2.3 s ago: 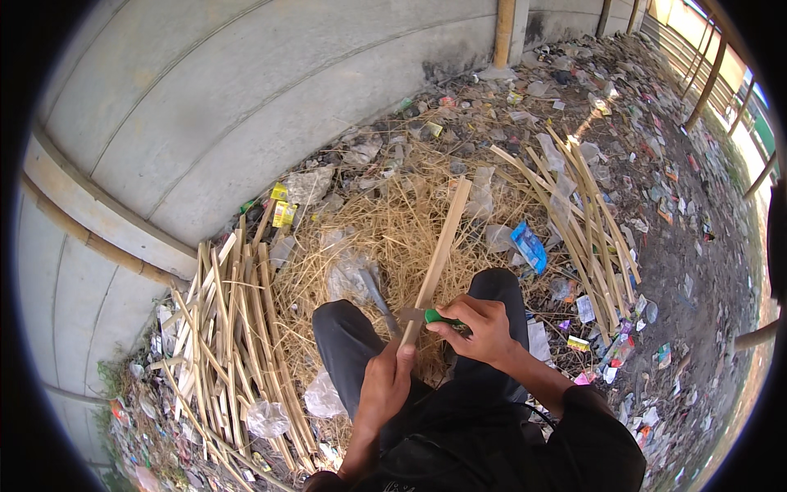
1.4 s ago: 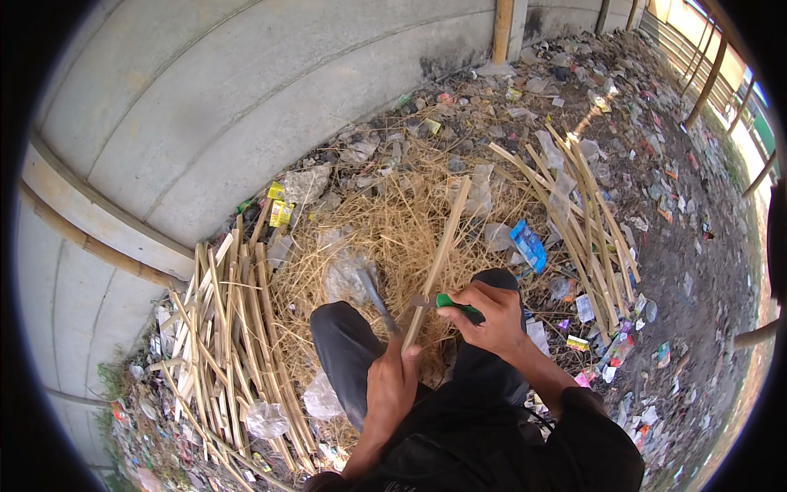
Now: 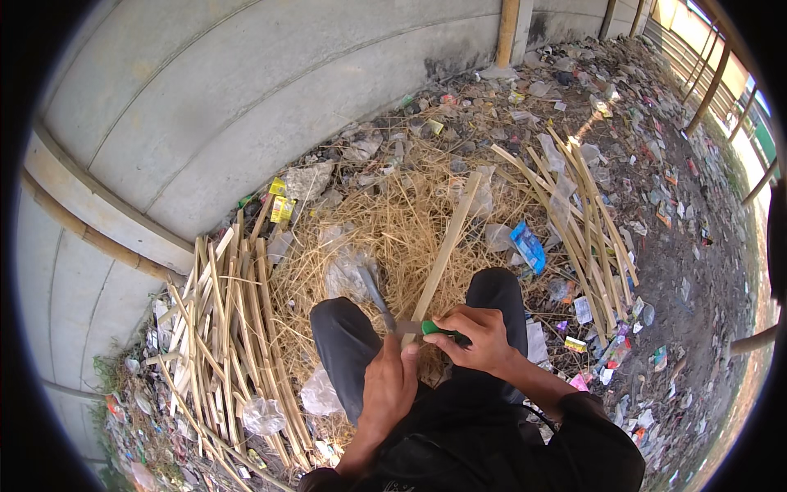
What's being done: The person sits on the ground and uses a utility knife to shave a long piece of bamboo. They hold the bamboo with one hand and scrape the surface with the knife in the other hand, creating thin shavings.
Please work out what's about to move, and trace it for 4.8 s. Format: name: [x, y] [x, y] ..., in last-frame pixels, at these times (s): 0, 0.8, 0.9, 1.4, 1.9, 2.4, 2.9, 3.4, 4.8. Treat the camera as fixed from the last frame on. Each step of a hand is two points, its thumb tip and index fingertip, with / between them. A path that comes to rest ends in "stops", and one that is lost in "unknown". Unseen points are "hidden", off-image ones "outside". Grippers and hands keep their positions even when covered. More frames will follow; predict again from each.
split bamboo slat: [425, 298] [422, 316] [421, 335] [431, 308] [436, 307] [430, 337] [410, 312] [432, 291] [430, 342]
green utility knife: [433, 328] [467, 281] [495, 243] [460, 294] [456, 296] [495, 237] [481, 262] [446, 318] [525, 231]
left hand: [412, 343]/[404, 340] [409, 356]/[401, 361] [409, 365]/[402, 371] [404, 345]/[414, 368] [412, 343]/[422, 362] [405, 368]/[413, 389] [383, 345]/[405, 359] [401, 332]/[424, 346] [431, 384]/[423, 371]
right hand: [428, 339]/[438, 324] [462, 285]/[476, 275] [487, 248]/[498, 243] [452, 302]/[465, 291] [448, 306]/[461, 294] [492, 236]/[503, 232] [474, 268]/[485, 262] [440, 328]/[452, 315] [516, 235]/[529, 230]

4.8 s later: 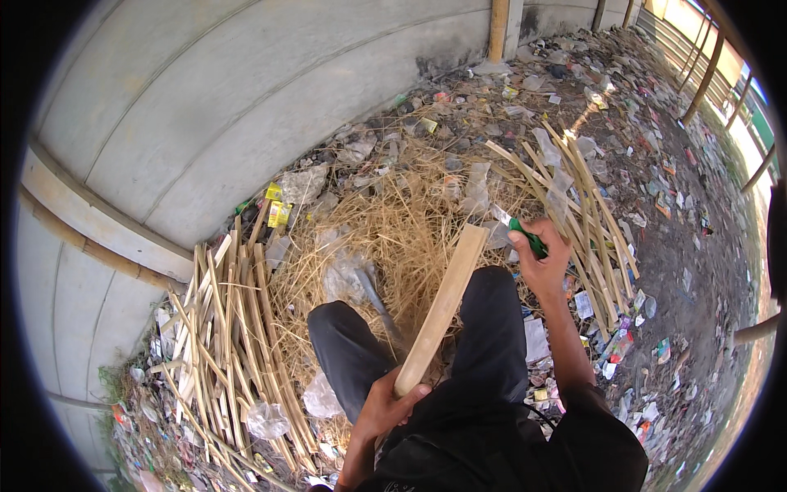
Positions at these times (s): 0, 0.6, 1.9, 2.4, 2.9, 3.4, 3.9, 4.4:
split bamboo slat: [427, 343] [419, 294] [426, 297] [427, 306] [420, 341] [417, 309] [418, 312] [415, 346]
green utility knife: [519, 229] [443, 321] [444, 328] [463, 297] [510, 232] [446, 315] [468, 282] [531, 219]
left hand: [429, 385]/[421, 373] [416, 353]/[414, 338] [424, 353]/[400, 353] [424, 356]/[401, 362] [414, 379]/[397, 384] [419, 355]/[390, 361] [420, 358]/[390, 365] [417, 386]/[387, 393]
right hand: [511, 233]/[523, 228] [434, 331]/[446, 316] [437, 336]/[449, 321] [454, 308]/[467, 296] [502, 237]/[514, 234] [438, 324]/[450, 312] [459, 290]/[472, 282] [521, 224]/[529, 225]

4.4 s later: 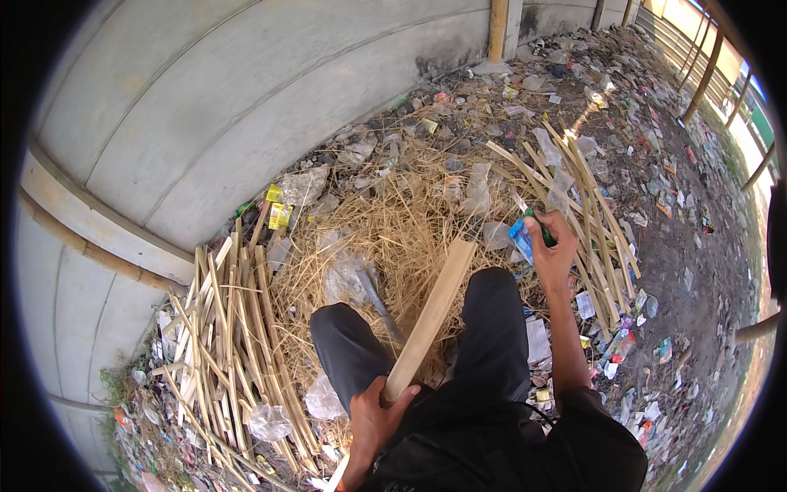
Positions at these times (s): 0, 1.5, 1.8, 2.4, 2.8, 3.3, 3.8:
split bamboo slat: [417, 347] [425, 295] [425, 302] [421, 304] [427, 302] [417, 311] [418, 343]
green utility knife: [532, 219] [444, 327] [451, 318] [446, 322] [456, 308] [461, 291] [530, 208]
left hand: [419, 387]/[389, 394] [426, 349]/[404, 347] [423, 351]/[404, 355] [417, 355]/[400, 362] [419, 352]/[403, 359] [415, 363]/[397, 370] [410, 385]/[394, 393]
right hand: [522, 224]/[530, 225] [437, 338]/[445, 324] [443, 328]/[455, 316] [440, 332]/[448, 317] [445, 321]/[456, 307] [456, 292]/[466, 280] [520, 210]/[525, 209]

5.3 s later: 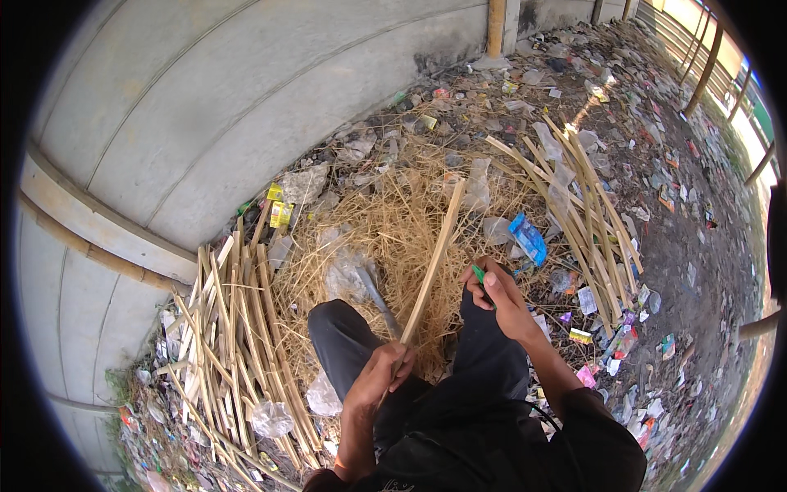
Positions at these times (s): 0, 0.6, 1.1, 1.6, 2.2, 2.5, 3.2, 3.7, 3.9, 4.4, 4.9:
split bamboo slat: [423, 299] [427, 284] [427, 296] [420, 323] [426, 287] [425, 293] [427, 292] [425, 345] [397, 340] [370, 302] [397, 254]
green utility knife: [481, 276] [435, 322] [451, 306] [510, 235] [444, 318] [457, 302] [441, 328] [517, 214] [515, 205] [462, 212] [452, 183]
left hand: [400, 343]/[401, 368] [415, 337]/[420, 346] [414, 354]/[414, 344] [408, 370]/[404, 367] [420, 341]/[406, 332] [417, 352]/[405, 345] [419, 346]/[403, 338] [418, 376]/[399, 382] [400, 368]/[379, 377] [379, 320]/[359, 327] [371, 370]/[338, 331]
right hand: [481, 275]/[468, 280] [428, 335]/[435, 318] [445, 317]/[454, 301] [496, 247]/[502, 235] [436, 328]/[444, 310] [455, 303]/[464, 290] [433, 339]/[441, 322] [507, 218]/[512, 214] [505, 208]/[508, 195] [439, 185]/[432, 194] [431, 144]/[435, 162]

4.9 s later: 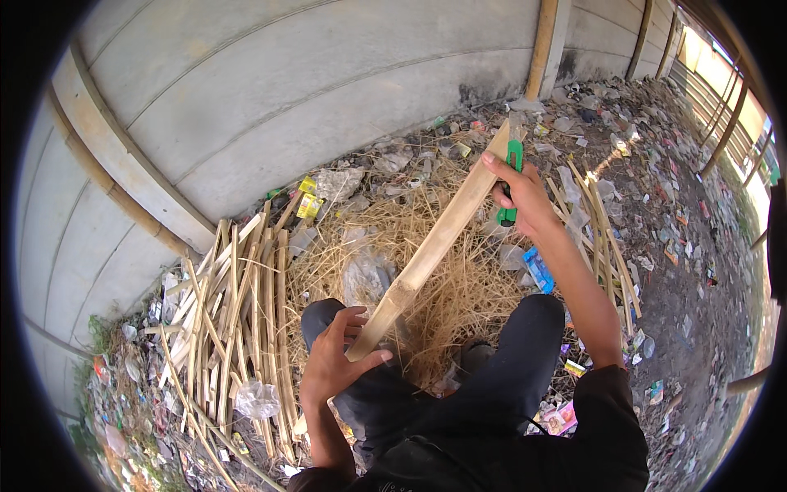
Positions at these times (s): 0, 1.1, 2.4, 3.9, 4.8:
split bamboo slat: [437, 244] [356, 258] [433, 240] [468, 240] [462, 235]
green utility knife: [512, 172] [448, 279] stops
dark steel machete: [398, 320] [394, 302] [516, 173] [459, 218] [460, 223]
left hand: [390, 351]/[364, 310] [345, 332]/[348, 341] [396, 333]/[404, 329] [427, 333]/[416, 327] [434, 327]/[425, 322]
right hand: [483, 155]/[482, 173] [400, 341]/[410, 329] [534, 253]/[518, 267] [468, 301]/[491, 282] [455, 313]/[480, 288]

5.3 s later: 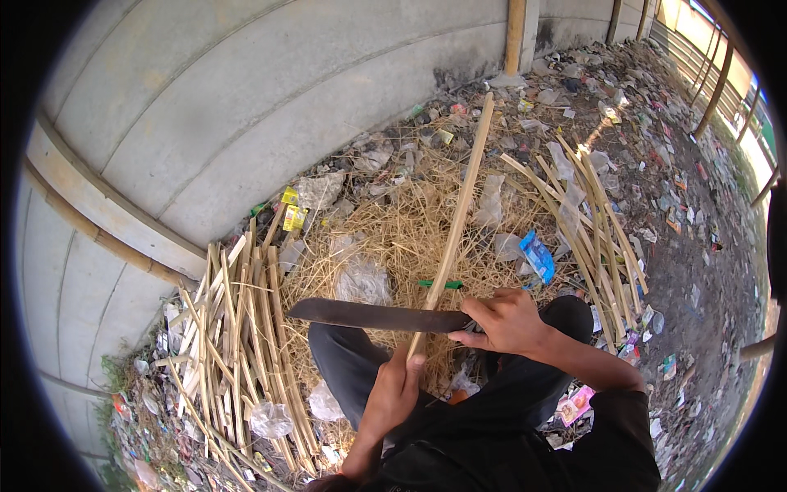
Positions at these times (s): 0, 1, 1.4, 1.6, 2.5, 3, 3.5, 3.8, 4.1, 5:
split bamboo slat: [450, 250] [456, 248] [451, 257] [452, 269] [436, 282] [374, 267] [405, 267] [422, 260] [452, 246] [424, 252]
green utility knife: [441, 284] [441, 284] [441, 284] [441, 284] [441, 284] [441, 284] [441, 284] [441, 284] [454, 276] [497, 246]
dark steel machete: [406, 320] [413, 319] [437, 251] [463, 207] [492, 155] [498, 240] [486, 265] [487, 277] stops
left hand: [421, 355]/[418, 356] [421, 352]/[425, 366] [419, 355]/[423, 374] [420, 360]/[419, 374] [413, 366]/[406, 372] [355, 351]/[374, 369] [377, 348]/[395, 369] [386, 344]/[408, 368] [394, 349]/[420, 375] [416, 351]/[419, 339]
right hand: [451, 331]/[475, 304] [455, 319]/[481, 296] [477, 279]/[494, 257] [487, 259]/[503, 242] [515, 204]/[528, 207] [506, 253]/[521, 253] [489, 274]/[487, 262] [453, 295]/[441, 281] [446, 296]/[435, 278] [488, 263]/[492, 235]

